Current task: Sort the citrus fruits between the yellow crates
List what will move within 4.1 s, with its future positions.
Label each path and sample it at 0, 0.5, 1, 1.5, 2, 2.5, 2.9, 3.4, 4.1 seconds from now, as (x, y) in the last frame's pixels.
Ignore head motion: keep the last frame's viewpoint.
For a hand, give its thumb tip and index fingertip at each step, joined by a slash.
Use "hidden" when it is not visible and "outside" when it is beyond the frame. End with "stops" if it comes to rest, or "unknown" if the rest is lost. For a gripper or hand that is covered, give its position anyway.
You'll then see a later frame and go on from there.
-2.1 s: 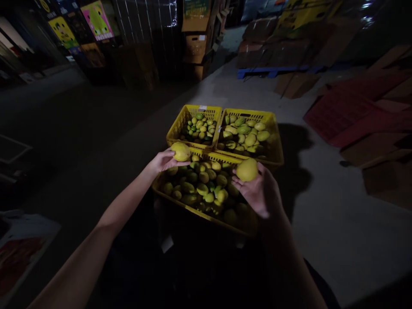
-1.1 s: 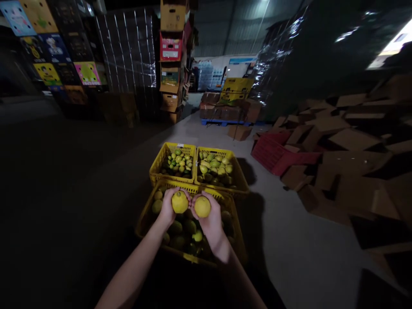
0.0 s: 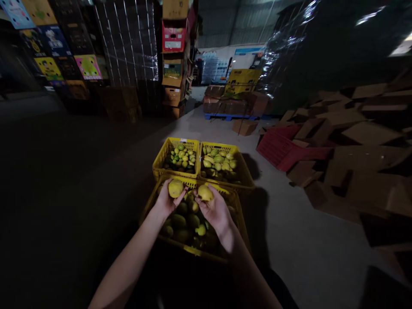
large yellow lemon: (176, 189) (168, 188) (168, 207) (175, 199) (184, 206) (205, 202) (203, 196) (209, 198) hidden
smooth yellow lemon: (205, 193) (205, 198) (206, 209) (203, 196) (186, 186) (170, 193) (178, 186) (180, 192) (186, 197)
left hand: (173, 179)/(180, 181) (164, 183)/(170, 178) (174, 191)/(173, 199) (174, 186)/(180, 182) (184, 183)/(191, 185) (173, 177)/(174, 189) (175, 172)/(182, 178) (182, 181)/(185, 180) (193, 182)/(192, 191)
right hand: (206, 184)/(203, 187) (201, 186)/(202, 187) (200, 194)/(197, 206) (205, 181)/(198, 186) (174, 209)/(178, 193) (195, 200)/(199, 192) (194, 193)/(198, 186) (209, 186)/(208, 188) unknown

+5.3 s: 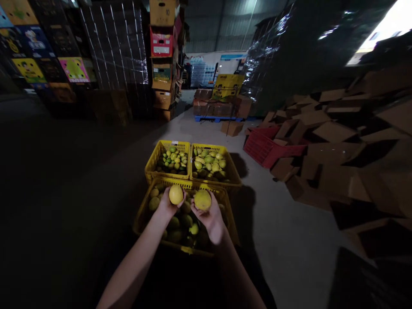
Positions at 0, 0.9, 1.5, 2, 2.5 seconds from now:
large yellow lemon: (203, 200) (201, 192) (199, 186) (198, 184) (196, 188)
smooth yellow lemon: (176, 195) (177, 184) (178, 179) (175, 183) (175, 185)
left hand: (175, 184)/(176, 185) (183, 182)/(178, 181) (171, 182)/(176, 176) stops

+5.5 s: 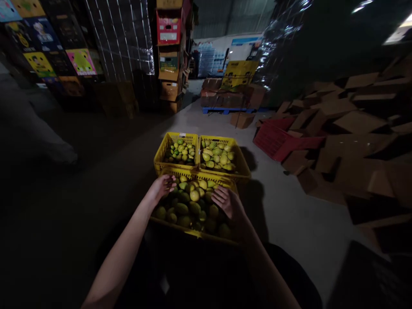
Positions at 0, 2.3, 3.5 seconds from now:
left hand: (169, 177)/(173, 177) (183, 194)/(177, 188) (178, 174)/(179, 178)
right hand: (223, 189)/(220, 188) (241, 173)/(230, 176) unknown

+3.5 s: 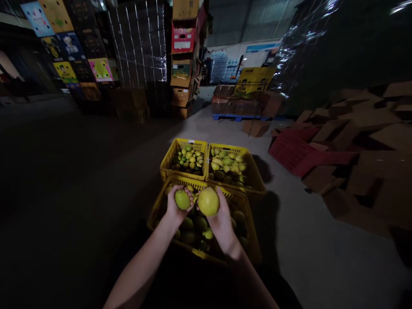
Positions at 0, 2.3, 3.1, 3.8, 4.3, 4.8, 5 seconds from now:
large pale yellow-green lemon: hidden (210, 202) (212, 217) (208, 207) (207, 197) (212, 190) (215, 187)
small green lemon: (182, 200) (186, 192) (184, 208) (182, 199) (183, 191) (181, 185) (180, 182)
left hand: (183, 186)/(184, 190) (181, 185)/(188, 183) (191, 195)/(191, 207) (182, 184)/(189, 191) (178, 186)/(186, 184) unknown

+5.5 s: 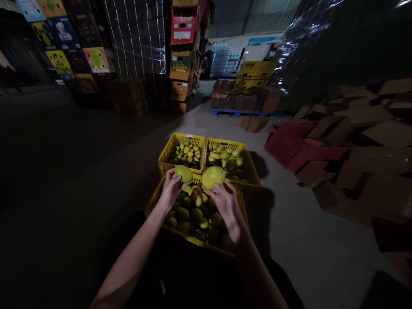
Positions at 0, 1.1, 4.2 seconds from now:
left hand: (182, 176)/(177, 171) (193, 186)/(187, 174) (177, 182)/(183, 185)
right hand: (215, 183)/(217, 176) (206, 186)/(210, 179) unknown

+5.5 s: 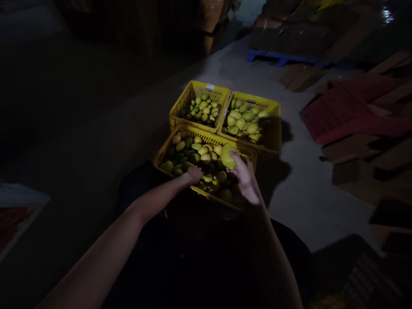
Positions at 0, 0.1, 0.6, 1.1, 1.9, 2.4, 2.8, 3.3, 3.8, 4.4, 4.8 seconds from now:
yellow-green oval lemon: (229, 156) (245, 156) (277, 161) (265, 156) (245, 148) (233, 146) (223, 153) (225, 151) (226, 153) (228, 162) (227, 162)
mottled green and yellow lemon: hidden hidden hidden (215, 138) (210, 135) (200, 134) (194, 136) (198, 139) (198, 139) (196, 148) (195, 146)
left hand: (202, 179)/(203, 180) (204, 181)/(204, 180) (212, 178)/(209, 176) (208, 132)/(214, 133) (208, 116)/(218, 124) (198, 127)/(208, 122) (191, 127)/(200, 123) (194, 129)/(204, 129) (195, 130)/(207, 130) (202, 131)/(211, 141) (202, 128)/(209, 140)
right hand: (232, 153)/(226, 154) (249, 152)/(239, 152) (286, 158)/(270, 157) unknown

